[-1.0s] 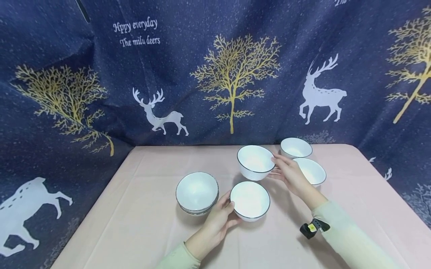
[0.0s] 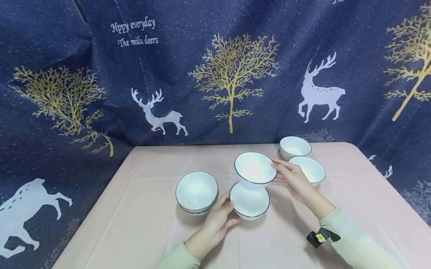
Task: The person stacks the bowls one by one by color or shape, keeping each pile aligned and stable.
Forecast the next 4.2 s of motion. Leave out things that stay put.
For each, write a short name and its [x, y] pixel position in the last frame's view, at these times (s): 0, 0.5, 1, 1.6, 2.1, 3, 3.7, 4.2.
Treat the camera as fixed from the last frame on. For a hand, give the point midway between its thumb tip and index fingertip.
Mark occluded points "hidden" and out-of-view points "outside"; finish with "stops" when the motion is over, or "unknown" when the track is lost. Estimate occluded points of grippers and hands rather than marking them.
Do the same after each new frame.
white bowl with dark rim: [255, 170] [251, 175] [250, 182] [248, 187] [247, 191] [248, 195] stops
right hand: [272, 162] [268, 165] [264, 168] [261, 172] [258, 176] [259, 178] [260, 180] [263, 180]

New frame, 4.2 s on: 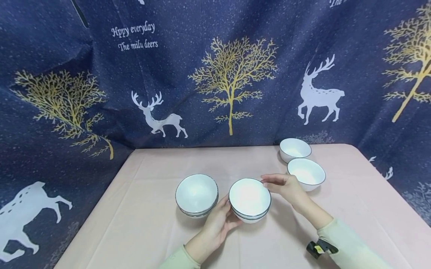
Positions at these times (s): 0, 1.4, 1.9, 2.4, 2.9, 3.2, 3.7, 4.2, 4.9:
right hand: [263, 182] [300, 164] [314, 163] [324, 161] [325, 168] [322, 171] [323, 175] [321, 176] [319, 175]

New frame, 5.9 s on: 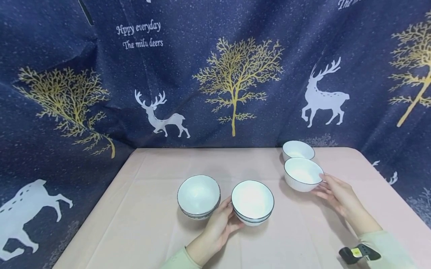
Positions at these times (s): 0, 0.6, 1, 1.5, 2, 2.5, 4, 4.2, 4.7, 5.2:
white bowl with dark rim: [303, 174] [296, 172] [291, 170] [285, 167] [280, 166] [274, 167] [253, 182] [253, 184] [252, 190] [251, 195]
right hand: [321, 176] [313, 173] [308, 170] [300, 166] [296, 165] [290, 164] [271, 171] [270, 172] [267, 176] [264, 180]

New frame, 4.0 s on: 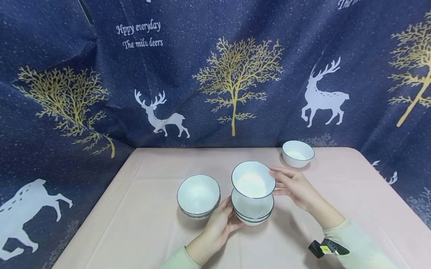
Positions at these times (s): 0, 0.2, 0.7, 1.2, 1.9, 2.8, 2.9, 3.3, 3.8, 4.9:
white bowl with dark rim: [253, 182] [253, 184] [252, 190] [250, 194] [252, 196] stops
right hand: [270, 171] [269, 172] [267, 176] [264, 180] [264, 181] [267, 180] [269, 178] [275, 173] [285, 162] [318, 149]

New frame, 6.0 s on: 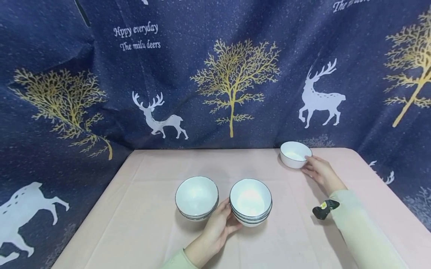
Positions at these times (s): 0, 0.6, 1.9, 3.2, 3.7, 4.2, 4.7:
white bowl with dark rim: [296, 155] [295, 155] [294, 154] [288, 157] [282, 160] [276, 165] [272, 166]
right hand: [308, 157] [308, 157] [306, 156] [302, 158] [298, 160] [294, 161] [290, 162]

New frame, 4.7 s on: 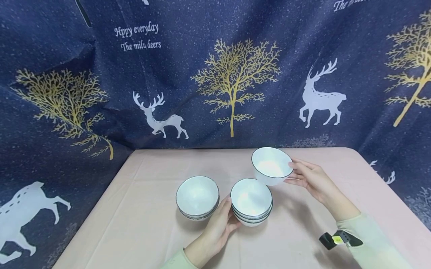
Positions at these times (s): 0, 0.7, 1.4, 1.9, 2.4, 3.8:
white bowl with dark rim: [272, 166] [265, 169] [254, 178] [250, 185] [250, 189] [252, 195]
right hand: [291, 162] [282, 163] [270, 168] [265, 172] [264, 175] [264, 181]

